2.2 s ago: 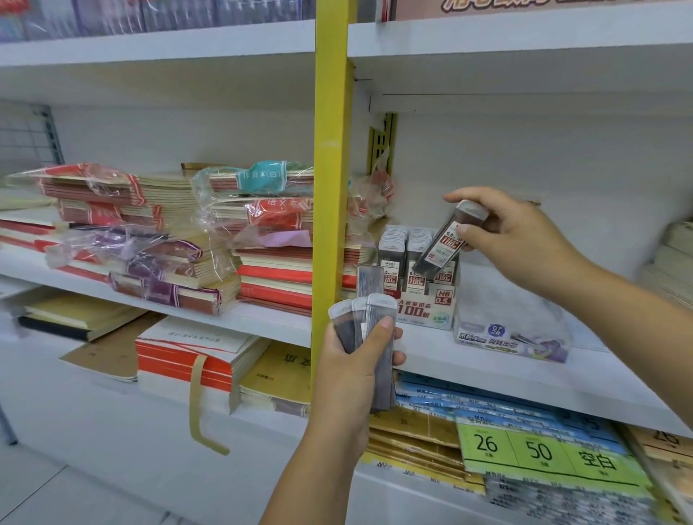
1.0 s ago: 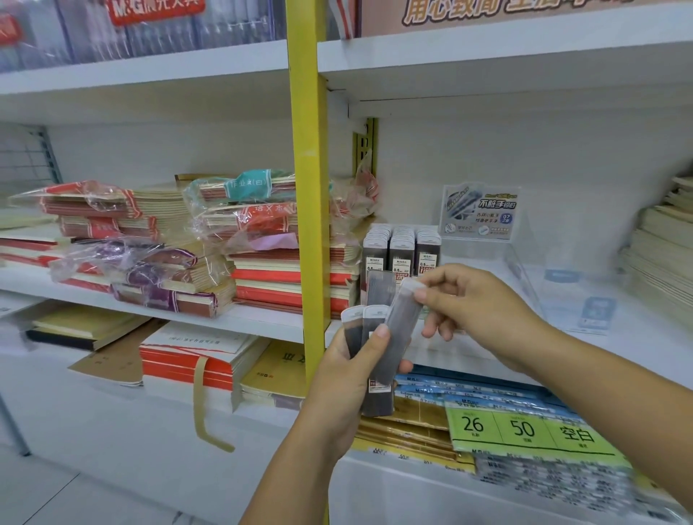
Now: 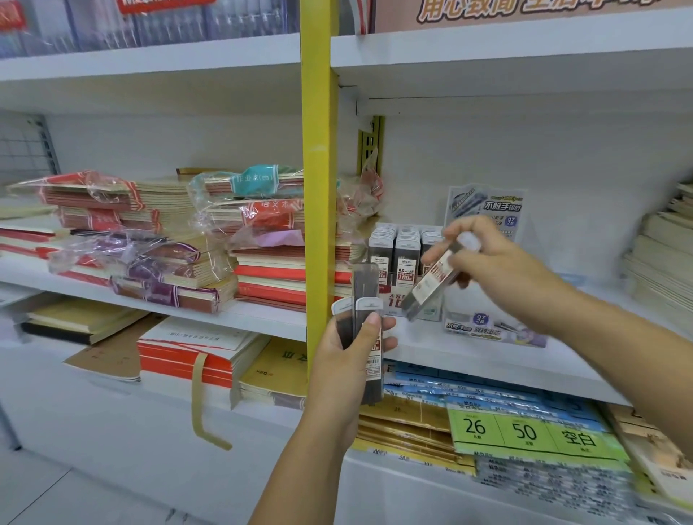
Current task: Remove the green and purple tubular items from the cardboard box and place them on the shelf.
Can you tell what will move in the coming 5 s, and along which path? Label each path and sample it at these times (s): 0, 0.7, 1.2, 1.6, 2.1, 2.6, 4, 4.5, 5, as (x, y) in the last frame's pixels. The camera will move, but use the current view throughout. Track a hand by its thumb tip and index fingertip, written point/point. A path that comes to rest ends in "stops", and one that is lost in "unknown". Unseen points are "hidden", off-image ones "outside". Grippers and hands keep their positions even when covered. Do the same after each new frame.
dark pencil lead case: (437, 277) (432, 269) (439, 254) (439, 254) (439, 254) (439, 254) hidden hidden hidden
dark pencil lead case: (365, 284) (376, 280) (402, 284) (434, 301) (433, 322) (442, 234) (431, 272) hidden hidden
dark pencil lead case: (370, 349) (377, 339) (400, 343) (392, 355) (373, 340) (375, 329) (442, 228) (432, 263) (440, 255)
dark pencil lead case: (344, 325) (352, 319) (373, 318) (368, 322) (346, 309) (348, 308) (370, 336) (376, 322) (407, 313)
left hand: (375, 311)/(375, 307) (382, 306)/(381, 305) (411, 311)/(414, 309) (403, 314)/(408, 313) (380, 300)/(379, 297) (376, 294)/(377, 294) (380, 314)/(387, 301) (383, 307)/(391, 297) (415, 312)/(415, 276)
right hand: (444, 251)/(439, 235) (433, 247)/(423, 231) (410, 275)/(400, 259) (440, 267)/(444, 267) (440, 317)/(414, 295) (445, 229)/(450, 198) (464, 196)/(459, 197) (441, 244)/(437, 233) (420, 279)/(407, 277)

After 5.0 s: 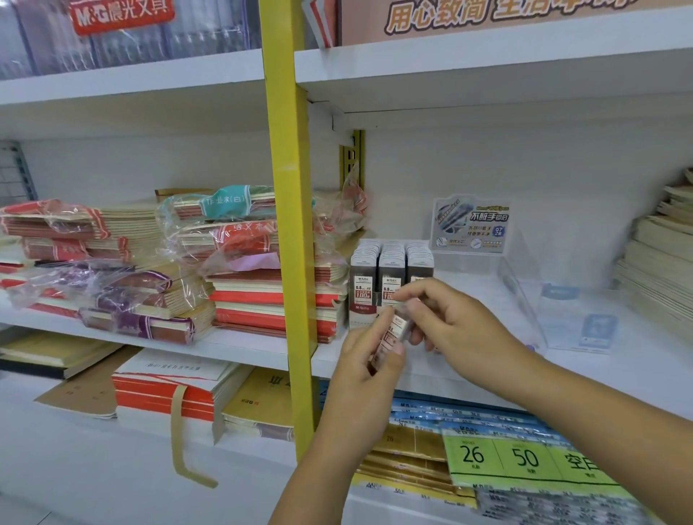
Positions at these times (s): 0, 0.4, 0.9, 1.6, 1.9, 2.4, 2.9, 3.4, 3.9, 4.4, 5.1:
dark pencil lead case: (392, 338) (439, 249) (421, 282) (416, 288) stops
green tube: hidden hidden hidden hidden hidden hidden hidden outside outside outside (527, 442)
green tube: hidden hidden hidden hidden hidden hidden hidden hidden outside outside (492, 447)
green tube: hidden hidden hidden hidden hidden hidden hidden hidden outside outside (449, 414)
purple tube: hidden hidden hidden hidden hidden hidden hidden hidden outside outside (431, 407)
left hand: (401, 337)/(398, 298) (390, 328)/(390, 289) (399, 333)/(397, 290) outside outside outside outside outside outside outside (495, 437)/(487, 434)
right hand: (404, 301)/(390, 299) (469, 221)/(472, 218) (426, 249)/(417, 243) outside outside outside outside outside outside outside (476, 463)/(483, 473)

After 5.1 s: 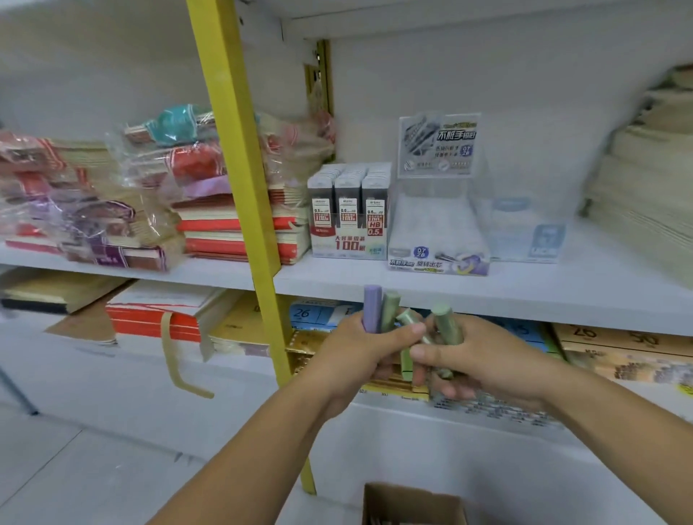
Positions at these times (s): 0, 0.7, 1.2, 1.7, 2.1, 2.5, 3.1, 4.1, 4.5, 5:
green tube: (447, 330) (417, 331) (426, 216) (409, 217) (405, 229) (403, 218) stops
green tube: (422, 339) (372, 345) (367, 301) (363, 286) (363, 286) (380, 258) (405, 217) (426, 230) (425, 227) (425, 224)
green tube: (389, 315) (369, 300) (346, 270) (333, 253) (331, 256) (332, 241) (358, 234) (377, 250) (400, 232) (427, 176)
purple tube: (372, 310) (355, 302) (333, 273) (320, 259) (317, 262) (316, 246) (344, 241) (352, 244) (346, 243) (345, 230)
left hand: (425, 331)/(423, 331) (396, 321)/(393, 322) (374, 266)/(379, 287) (358, 245)/(371, 269) (359, 246)/(371, 263) (365, 236)/(368, 231) (389, 238)/(385, 230) (394, 244)/(399, 242) (388, 251)/(383, 242) (369, 225)/(369, 234)
right hand: (405, 351)/(411, 358) (386, 354)/(410, 335) (434, 210)/(439, 180) (410, 208)/(404, 186) (395, 229)/(405, 216) (389, 227)/(381, 221) (413, 200)/(420, 175) (417, 212)/(403, 201) (423, 216)/(409, 202) (420, 195)/(421, 128)

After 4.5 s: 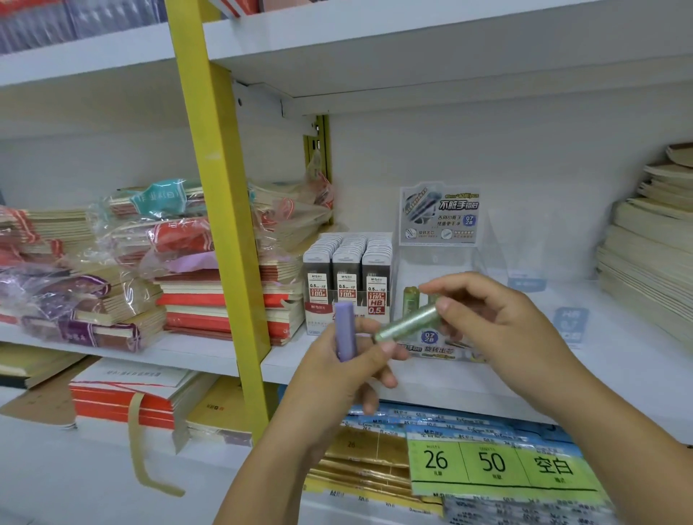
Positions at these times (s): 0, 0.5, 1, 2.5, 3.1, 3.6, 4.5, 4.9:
green tube: (408, 324) (438, 265) (412, 276) (410, 285) stops
purple tube: (345, 331) (346, 315) (373, 311) (409, 317) (460, 302) (462, 307) hidden hidden
left hand: (394, 345)/(387, 328) (371, 311)/(371, 318) (375, 314)/(383, 316) (390, 321)/(394, 295) (403, 348)/(413, 325) (402, 351)/(413, 326) outside outside
right hand: (433, 304)/(417, 292) (429, 282)/(430, 216) (407, 282)/(406, 256) (430, 318)/(433, 312) (458, 300)/(458, 273) (453, 315)/(455, 287) outside outside

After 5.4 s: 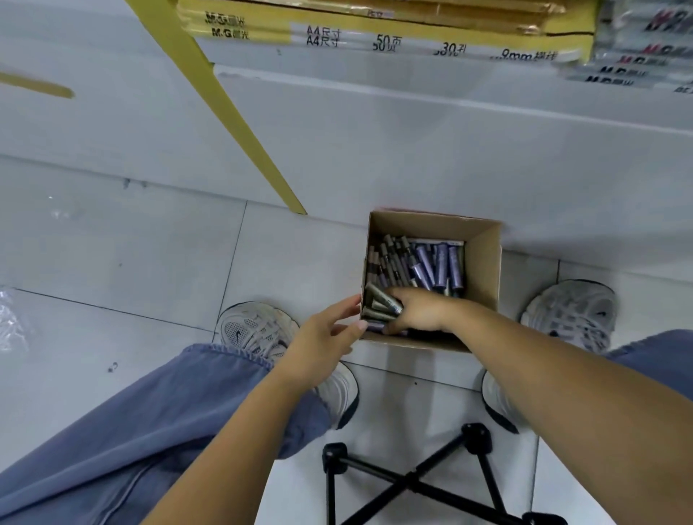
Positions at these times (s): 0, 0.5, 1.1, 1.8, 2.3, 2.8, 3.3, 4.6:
green tube: (384, 299) (387, 297) (393, 290) (469, 238) (594, 200) hidden hidden hidden
green tube: hidden hidden (387, 305) (450, 246) (540, 218) hidden hidden hidden
green tube: hidden hidden hidden (431, 234) (488, 209) hidden hidden hidden
green and purple tube pair: hidden hidden (390, 318) (423, 261) (459, 243) outside hidden hidden
left hand: (362, 320)/(365, 291) (362, 319)/(366, 289) (363, 319)/(364, 289) (413, 267)/(437, 256) (519, 224)/(533, 205) unknown
right hand: (384, 333)/(376, 304) (381, 331)/(375, 306) (388, 329)/(380, 285) (411, 270)/(428, 215) (473, 257)/(470, 182) unknown

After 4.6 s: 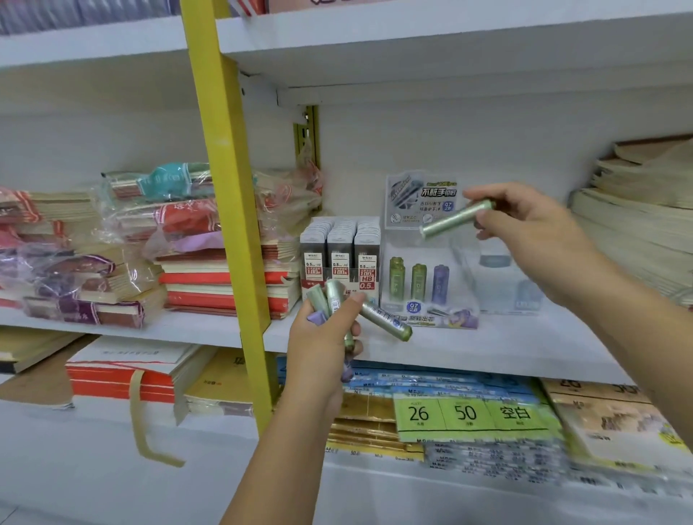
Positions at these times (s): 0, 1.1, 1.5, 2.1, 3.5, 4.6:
green tube: (383, 319) (385, 302) (379, 283) (398, 276) (397, 257) (397, 254)
green tube: (457, 219) (418, 263) (417, 262) (417, 262) (417, 262) hidden
green tube: (339, 312) (341, 301) (347, 297) (356, 307) (351, 306) (396, 283)
green and purple tube pair: (321, 314) (322, 301) (327, 305) (333, 299) (329, 299) (342, 299)
left hand: (361, 288)/(353, 296) (363, 278)/(355, 275) (362, 281)/(356, 269) (370, 286)/(362, 282) (359, 281)/(361, 280) (365, 276)/(375, 290)
right hand: (476, 212)/(463, 194) (420, 253)/(405, 262) (399, 288)/(392, 277) (419, 278)/(408, 251) (391, 246)/(387, 254) (411, 280)/(401, 262)

